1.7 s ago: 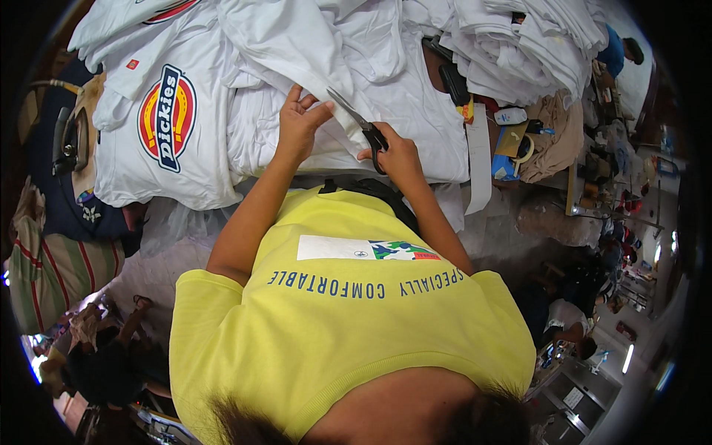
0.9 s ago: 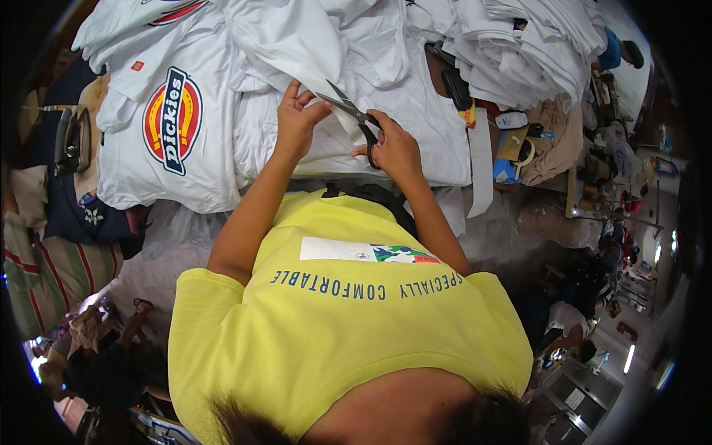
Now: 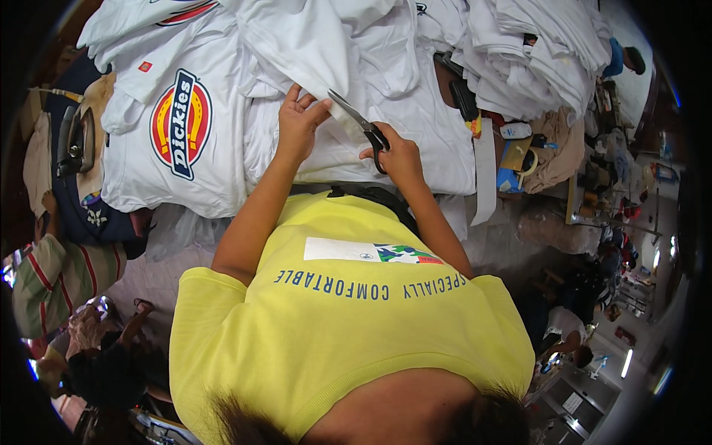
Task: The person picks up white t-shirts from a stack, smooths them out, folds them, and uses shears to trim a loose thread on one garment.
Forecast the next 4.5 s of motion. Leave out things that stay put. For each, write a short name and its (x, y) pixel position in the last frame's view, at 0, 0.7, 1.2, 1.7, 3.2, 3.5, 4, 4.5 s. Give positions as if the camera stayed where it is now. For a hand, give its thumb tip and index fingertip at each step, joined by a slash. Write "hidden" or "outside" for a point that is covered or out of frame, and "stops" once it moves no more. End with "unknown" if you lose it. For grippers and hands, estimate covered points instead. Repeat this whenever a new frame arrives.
black-handled scissors: (364, 123) (357, 117) (353, 113) (356, 112) (495, 176) stops
white Dickies sleeveless shirt: (311, 47) (309, 44) (307, 44) (309, 44) (380, 84) (381, 82) (360, 96) (347, 116)
left hand: (329, 103)/(313, 78) (322, 98)/(308, 73) (325, 101)/(310, 76) (327, 102)/(313, 77) (383, 140)/(383, 129) (376, 111)/(368, 95) (359, 114)/(348, 96) (326, 146)/(315, 129)
right hand: (358, 156)/(376, 125) (351, 152)/(370, 119) (346, 147)/(365, 114) (351, 142)/(365, 115) (478, 146)/(478, 135) (523, 160)/(525, 155) (415, 92)/(404, 77) (393, 167)/(382, 149)

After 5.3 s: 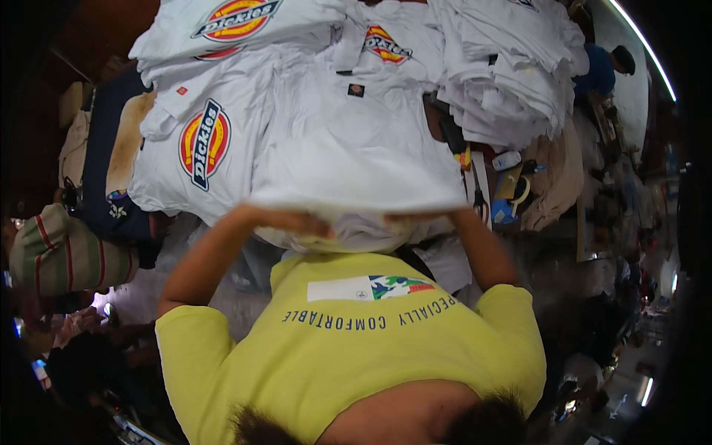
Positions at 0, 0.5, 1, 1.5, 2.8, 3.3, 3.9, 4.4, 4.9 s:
white Dickies sleeveless shirt: (356, 184) (361, 141) (358, 119) (336, 124) (443, 16) (347, 95) (352, 71) (348, 133) (334, 137)
left hand: (329, 225)/(332, 200) (286, 187)/(292, 169) outside (236, 184)/(249, 172) unknown
right hand: (401, 217)/(408, 207) (478, 147)/(461, 120) (506, 31)/(496, 25) (427, 191)/(419, 177) (628, 87)/(621, 72) (573, 38)/(586, 33) (572, 112)/(565, 105) (461, 203)/(466, 193) (457, 197)/(466, 192)

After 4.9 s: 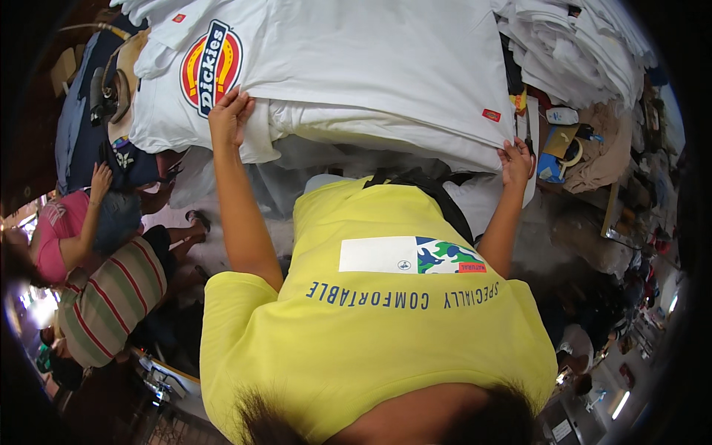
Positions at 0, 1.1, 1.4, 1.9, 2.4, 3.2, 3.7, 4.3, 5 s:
white Dickies sleeveless shirt: (373, 56) (394, 68) (399, 68) (391, 68) (400, 95) (379, 81) (372, 100) (373, 112) (380, 123)
left hand: (244, 93)/(242, 87) (227, 134)/(217, 127) (224, 125)/(220, 119) (259, 32)/(244, 35) (249, 157)/(244, 159) (290, 77)/(290, 68) (250, 133)/(239, 130) (246, 148)/(237, 145) (343, 131)/(343, 134)
right hand: (506, 142)/(514, 138) (497, 166)/(508, 157) (510, 162)/(509, 157) (494, 97)/(494, 94) (499, 193)/(499, 190) (456, 75)/(461, 58) (479, 122)/(482, 116) (484, 160)/(490, 152) (421, 108)/(420, 110)

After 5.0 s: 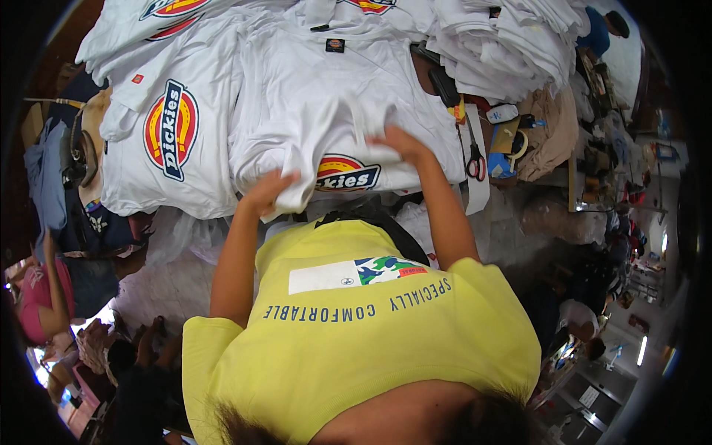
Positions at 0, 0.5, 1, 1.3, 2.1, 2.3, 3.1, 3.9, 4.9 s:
white Dickies sleeveless shirt: (334, 161) (359, 205) (340, 240) (341, 138) (341, 144) (342, 141) (334, 148) (341, 153) (338, 135)
left hand: (300, 174)/(301, 177) (233, 207)/(262, 190) (165, 275)/(186, 243) (218, 49)/(243, 51) (252, 200)/(242, 188) (251, 196)/(247, 189) (232, 188)/(230, 184) (212, 203)/(210, 194) (252, 55)/(235, 42)
right hand: (369, 141)/(369, 142) (523, 221)/(492, 194) (559, 216)/(547, 203) (452, 46)/(428, 49) (423, 184)/(429, 175) (423, 172)/(432, 163) (420, 199)/(416, 184) (449, 182)/(452, 181) (416, 52)/(406, 55)

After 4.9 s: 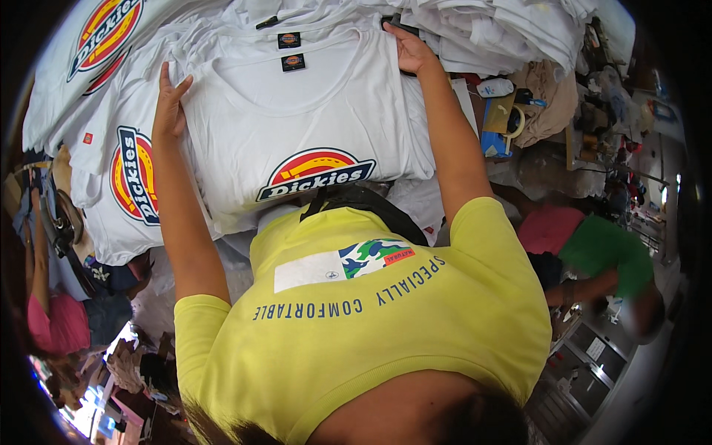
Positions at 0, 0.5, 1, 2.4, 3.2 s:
white Dickies sleeveless shirt: (309, 139) (309, 138) (308, 142) (331, 137) (350, 137)
left hand: (194, 77)/(173, 64) (260, 139)/(254, 112) (218, 72)/(215, 52) (379, 36)/(371, 25) (370, 30)/(368, 20)
right hand: (385, 25)/(373, 30) (337, 136)/(331, 108) (356, 52)/(350, 33) (417, 180)/(426, 169) (433, 175)/(443, 173)

